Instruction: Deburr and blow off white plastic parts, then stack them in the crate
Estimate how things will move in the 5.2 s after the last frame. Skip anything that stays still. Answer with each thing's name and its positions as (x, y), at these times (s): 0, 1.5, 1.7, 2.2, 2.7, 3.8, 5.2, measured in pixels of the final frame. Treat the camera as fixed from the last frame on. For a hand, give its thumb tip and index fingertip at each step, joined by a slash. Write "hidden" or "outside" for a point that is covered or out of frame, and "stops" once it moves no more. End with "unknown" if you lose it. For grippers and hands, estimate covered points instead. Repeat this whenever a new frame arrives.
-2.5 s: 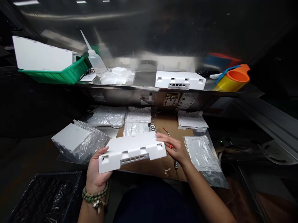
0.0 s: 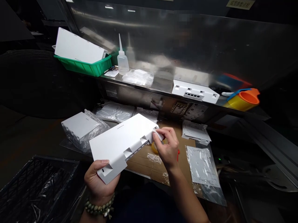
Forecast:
white plastic router housing: (123, 144) (127, 144) (126, 144) (129, 143) (125, 139) (138, 145) (134, 136)
small white wiping pad: (159, 134) (132, 152) (130, 152) (132, 150) (176, 133) (172, 133) (158, 140)
left hand: (107, 159)/(103, 144) (113, 154)/(112, 148) (115, 154)/(113, 151) (114, 148)/(115, 141) (81, 150)/(104, 136) (109, 144)/(116, 138) (115, 130)/(128, 123)
right hand: (155, 134)/(155, 132) (135, 153)/(134, 152) (131, 154)/(130, 153) (133, 153)/(132, 153) (174, 132)/(174, 131) (172, 133)/(170, 133) (158, 145)/(156, 139)

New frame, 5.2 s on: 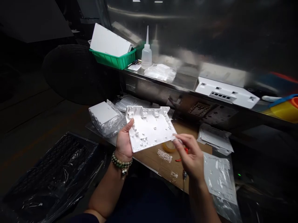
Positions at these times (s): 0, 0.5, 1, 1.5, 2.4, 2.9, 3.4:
white plastic router housing: (150, 129) (147, 127) (147, 125) (138, 129) (147, 143) (149, 141) (150, 145)
small white wiping pad: (175, 137) (143, 152) (141, 151) (182, 134) (185, 119) (174, 123) (158, 132)
left hand: (134, 120)/(145, 116) (136, 119)/(146, 115) (132, 119)/(142, 114) (116, 123)/(124, 113) (124, 133)/(128, 120) (140, 136)/(138, 124) (152, 139)/(151, 127)
right hand: (174, 143)/(173, 136) (146, 154)/(143, 151) (145, 151)/(143, 147) (180, 134)/(178, 132) (185, 120)/(183, 119) (176, 124)/(175, 123) (160, 133)/(158, 131)

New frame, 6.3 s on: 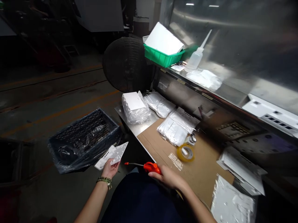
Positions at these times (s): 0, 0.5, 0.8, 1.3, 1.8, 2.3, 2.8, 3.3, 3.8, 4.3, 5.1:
white plastic router housing: (112, 155) (107, 153) (126, 154) (185, 159) (192, 161) (186, 157) (176, 168) (204, 180) (196, 167) (186, 146) (186, 146)
red air blow gun: (151, 168) (169, 166) (217, 175) (215, 165) stops
left hand: (113, 156)/(115, 155) (110, 160)/(108, 151) unknown
right hand: (149, 173)/(155, 173) (167, 171)/(163, 171) (215, 167)/(206, 170) (213, 172)/(218, 158) (223, 183)/(227, 170) (211, 173)/(213, 163) (196, 182)/(190, 179) (226, 210)/(221, 202) (214, 190)/(210, 186) (192, 155)/(193, 154) (190, 153)/(191, 152)

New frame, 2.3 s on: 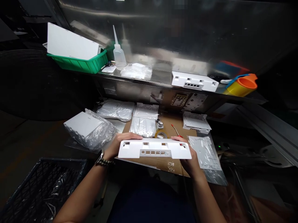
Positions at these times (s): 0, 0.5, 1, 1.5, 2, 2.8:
white plastic router housing: (155, 149) (158, 158) (179, 152) (171, 146) (155, 136) (155, 136)
left hand: (137, 145)/(141, 139) (146, 138)/(144, 143) (145, 131)/(145, 131) (143, 125)/(142, 125) (146, 129)/(146, 128) (141, 120)/(142, 117)
right hand: (176, 148)/(174, 139) (175, 159)/(171, 158) (197, 162)/(194, 159) (186, 154)/(184, 153) (162, 141)/(163, 138) (160, 141)/(161, 137)

